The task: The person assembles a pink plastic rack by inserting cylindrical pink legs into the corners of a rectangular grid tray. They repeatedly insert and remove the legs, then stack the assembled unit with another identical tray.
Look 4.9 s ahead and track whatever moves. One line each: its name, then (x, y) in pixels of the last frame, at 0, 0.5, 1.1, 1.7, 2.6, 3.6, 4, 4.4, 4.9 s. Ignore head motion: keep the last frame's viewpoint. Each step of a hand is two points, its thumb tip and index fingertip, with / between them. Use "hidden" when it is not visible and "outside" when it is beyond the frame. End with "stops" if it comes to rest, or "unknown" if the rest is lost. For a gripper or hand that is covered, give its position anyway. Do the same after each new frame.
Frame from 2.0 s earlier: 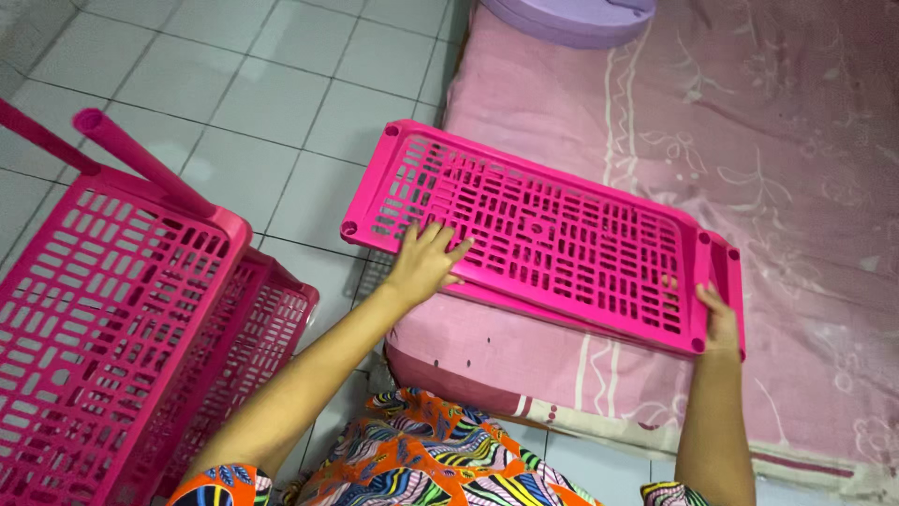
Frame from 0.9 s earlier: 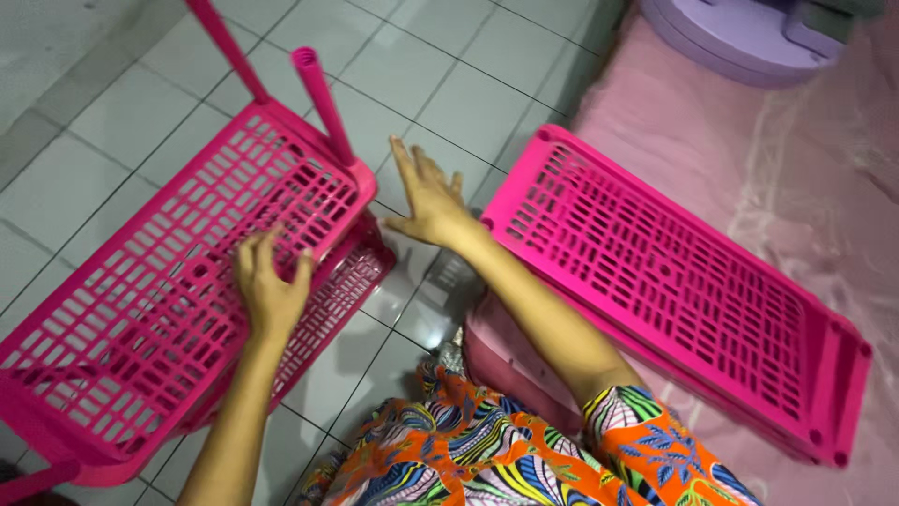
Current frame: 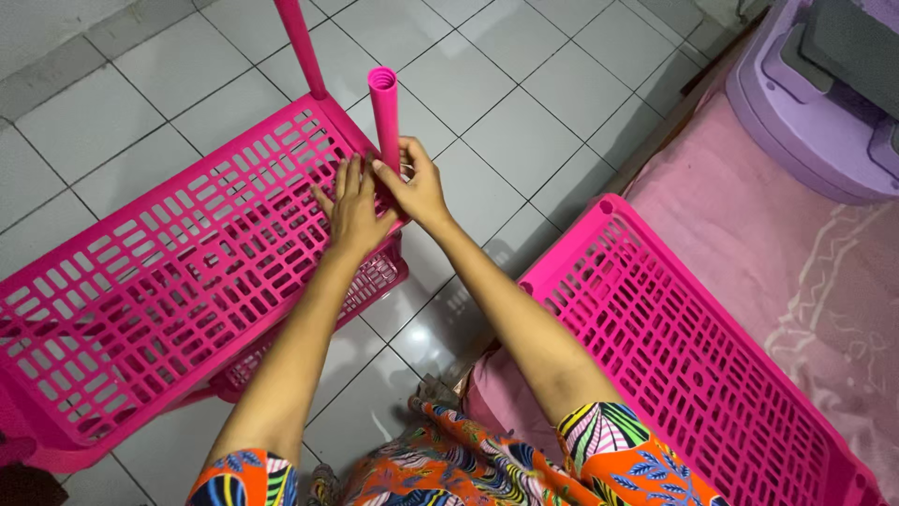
pink cylindrical leg: (386, 129) (396, 156) (423, 190) (423, 184) (420, 188) (338, 171) (234, 93) (332, 61) (317, 57)
pink cylindrical leg: (299, 42) (299, 42) (299, 42) (299, 42) (299, 42) (299, 42) (299, 42) (356, 57) (363, 61)
left hand: (400, 211)/(369, 156) (403, 225)/(377, 188) (417, 242)/(408, 224) (417, 239)/(410, 226) (423, 244)/(412, 233) (418, 230)/(407, 199) (328, 150)/(307, 131) (373, 148)/(358, 134) (373, 142)/(354, 128)
right hand: (376, 163)/(387, 146) (371, 173)/(386, 193) (393, 196)/(409, 217) (401, 190)/(411, 213) (393, 204)/(410, 220) (358, 211)/(372, 183) (347, 111)/(392, 62) (330, 81)/(344, 102) (337, 85)/(362, 115)

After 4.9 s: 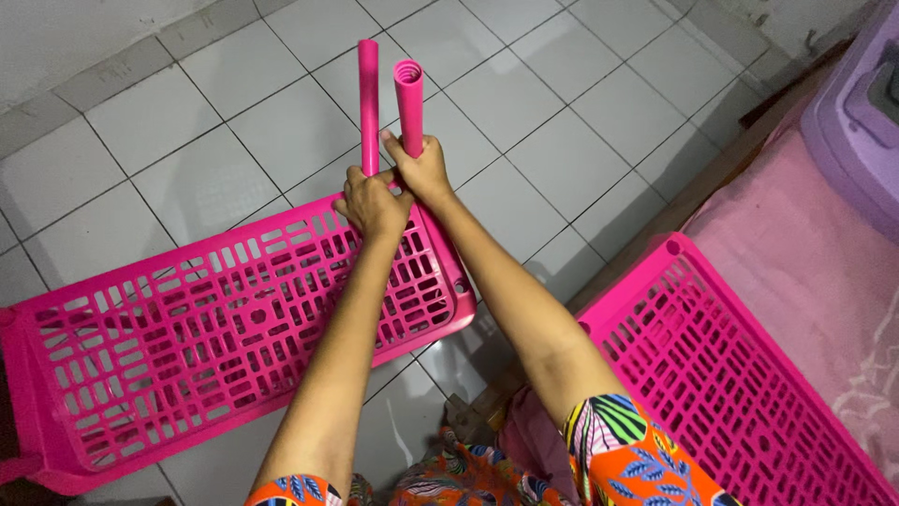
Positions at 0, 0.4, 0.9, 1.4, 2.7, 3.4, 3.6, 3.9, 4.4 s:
pink cylindrical leg: (369, 115) (367, 112) (360, 114) (362, 115) (341, 159) outside outside outside outside
pink cylindrical leg: (410, 115) (413, 115) (414, 117) (418, 115) (393, 153) outside outside outside outside
left hand: (411, 189)/(392, 174) (407, 192)/(394, 176) (406, 193)/(397, 177) (419, 190)/(396, 176) (379, 204)/(390, 205) outside outside outside outside
right hand: (380, 135)/(403, 164) (390, 132)/(401, 160) (390, 131)/(400, 160) (381, 156)/(411, 166) (391, 172)/(377, 176) outside/(151, 499) outside outside outside

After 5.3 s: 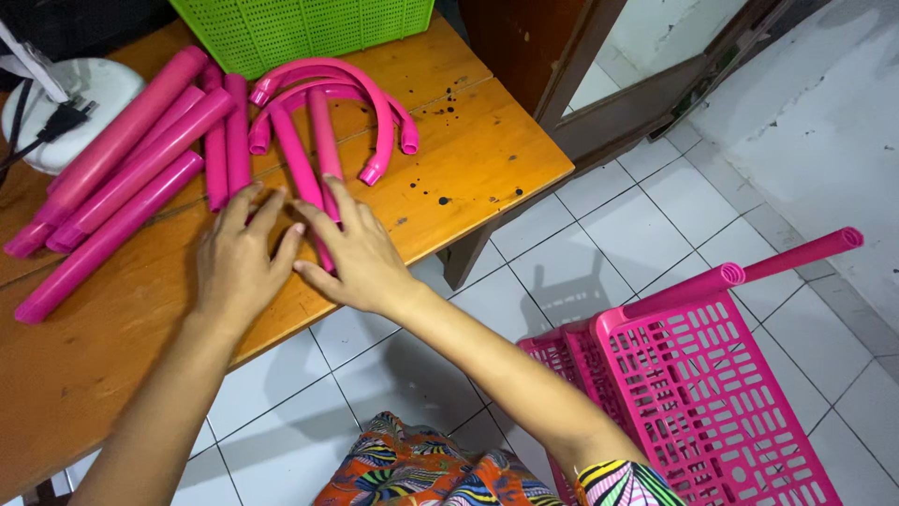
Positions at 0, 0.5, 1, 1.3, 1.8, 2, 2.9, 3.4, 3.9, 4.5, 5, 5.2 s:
pink cylindrical leg: (299, 169) (292, 185) stops
pink cylindrical leg: (674, 292) (674, 292) (674, 292) (674, 292) (644, 234) (647, 235) (603, 258) (599, 251) (600, 250) (642, 210) (629, 189) (673, 217)
pink cylindrical leg: (798, 257) (798, 257) (798, 257) (798, 257) (798, 257) (798, 257) (798, 257) (798, 257) (798, 257) (798, 257) (798, 257) (747, 231)
left hand: (295, 227)/(279, 192) (288, 223)/(272, 193) (497, 272)/(503, 236) (575, 303)/(595, 235) (586, 280)/(598, 258) (593, 279)/(604, 259) (570, 300)/(572, 286) (564, 301)/(565, 288) (557, 303)/(557, 294) (582, 280)/(600, 262) (623, 258)/(629, 227) (650, 290)/(654, 254)
right hand: (297, 271)/(297, 202) (295, 283)/(306, 178) (620, 259)/(653, 268) (596, 287)/(701, 277) (611, 241)/(619, 241) (609, 231)/(610, 253) (571, 258)/(576, 272) (572, 253)/(577, 271) (570, 253)/(572, 266) (619, 257)/(625, 244) (667, 249)/(730, 260) (679, 241)/(695, 240)

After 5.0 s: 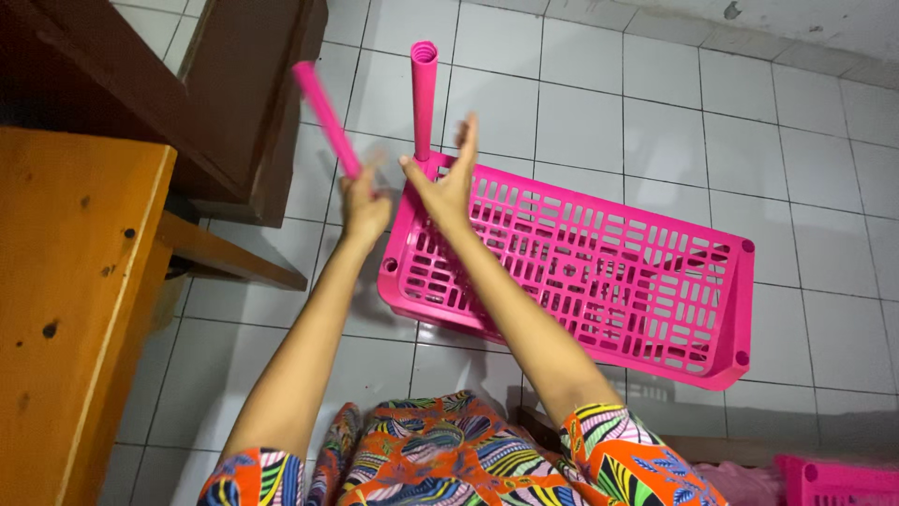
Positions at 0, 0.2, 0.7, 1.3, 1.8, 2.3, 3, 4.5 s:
pink cylindrical leg: (329, 124) (396, 110) (419, 129) (430, 103) (372, 86) (117, 258) outside outside
pink cylindrical leg: (423, 101) (431, 103) (445, 110) (427, 110) (467, 91) (67, 295) outside outside
left hand: (392, 186)/(371, 152) (440, 190)/(418, 153) (441, 196)/(425, 169) (445, 192)/(425, 178) (417, 176)/(388, 126) (224, 308)/(165, 238) outside outside
right hand: (406, 158)/(461, 122) (412, 137)/(427, 121) (414, 131)/(425, 156) (407, 134)/(412, 143) (440, 113)/(432, 119) (198, 273)/(181, 256) outside outside

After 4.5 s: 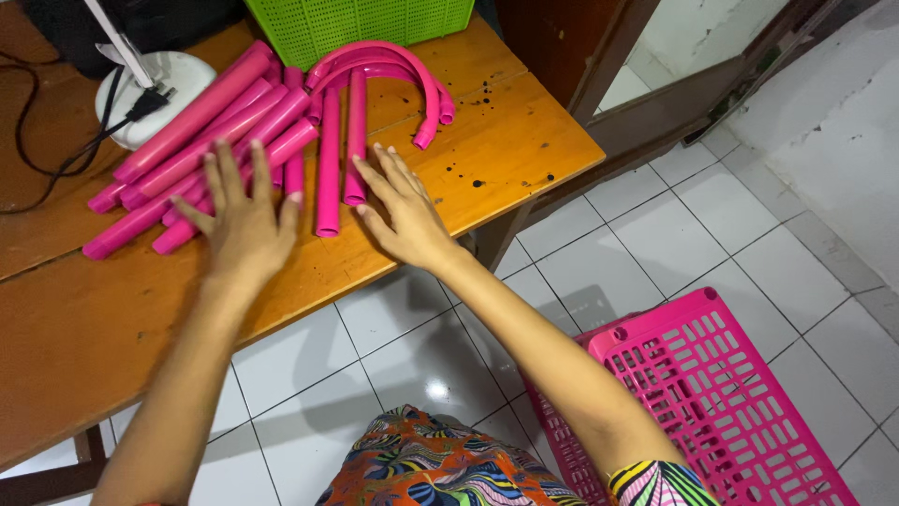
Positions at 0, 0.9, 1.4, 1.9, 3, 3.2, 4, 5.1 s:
pink grid tray: (716, 436) (716, 436) (716, 436) (716, 436) (716, 436) (716, 436) (749, 477) (771, 437)
left hand: (295, 193)/(251, 140) (562, 310)/(577, 258) (549, 339)/(570, 310) (556, 344)/(575, 327) (543, 359)/(568, 337) (555, 350)/(601, 327) (636, 299)/(648, 281) (700, 432)/(719, 401)
right hand: (360, 209)/(356, 156) (568, 298)/(591, 268) (554, 335)/(574, 300) (555, 368)/(571, 313) (560, 364)/(584, 310) (626, 293)/(653, 271) (622, 286)/(648, 275) outside

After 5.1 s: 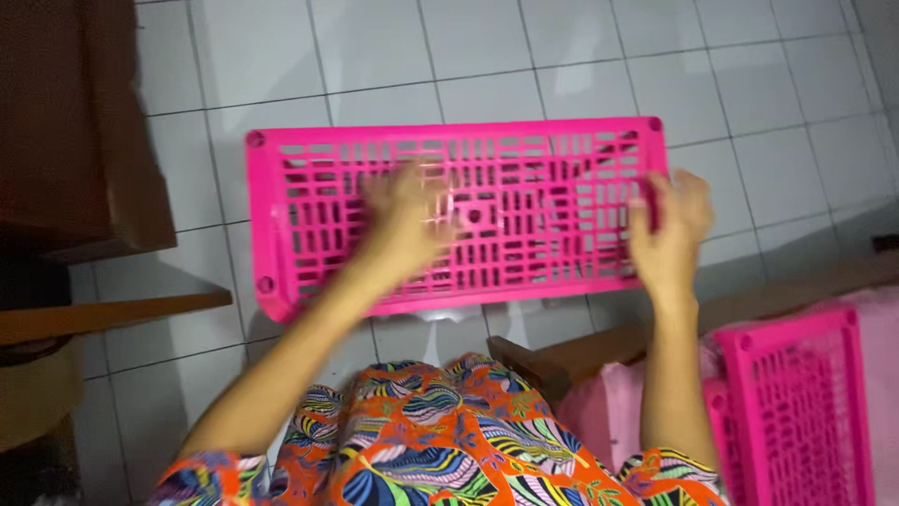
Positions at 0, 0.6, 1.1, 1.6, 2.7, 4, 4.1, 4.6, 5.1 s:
pink grid tray: (473, 216) (473, 216) (447, 236) (443, 219) (433, 186) (456, 179) (466, 173) (822, 250) outside
left hand: (456, 229)/(446, 187) (520, 291)/(563, 259) (496, 291)/(548, 261) (492, 290)/(540, 256) (574, 110)/(536, 97) (438, 101)/(375, 113) (450, 93)/(386, 102) (641, 195)/(674, 111) (682, 295)/(778, 304)
right hand: (636, 207)/(652, 179) (621, 283)/(619, 243) (571, 266)/(572, 249) (556, 264)/(561, 238) (560, 115)/(556, 93) (614, 141)/(604, 130) (633, 143)/(622, 133) (871, 306)/(842, 284) outside

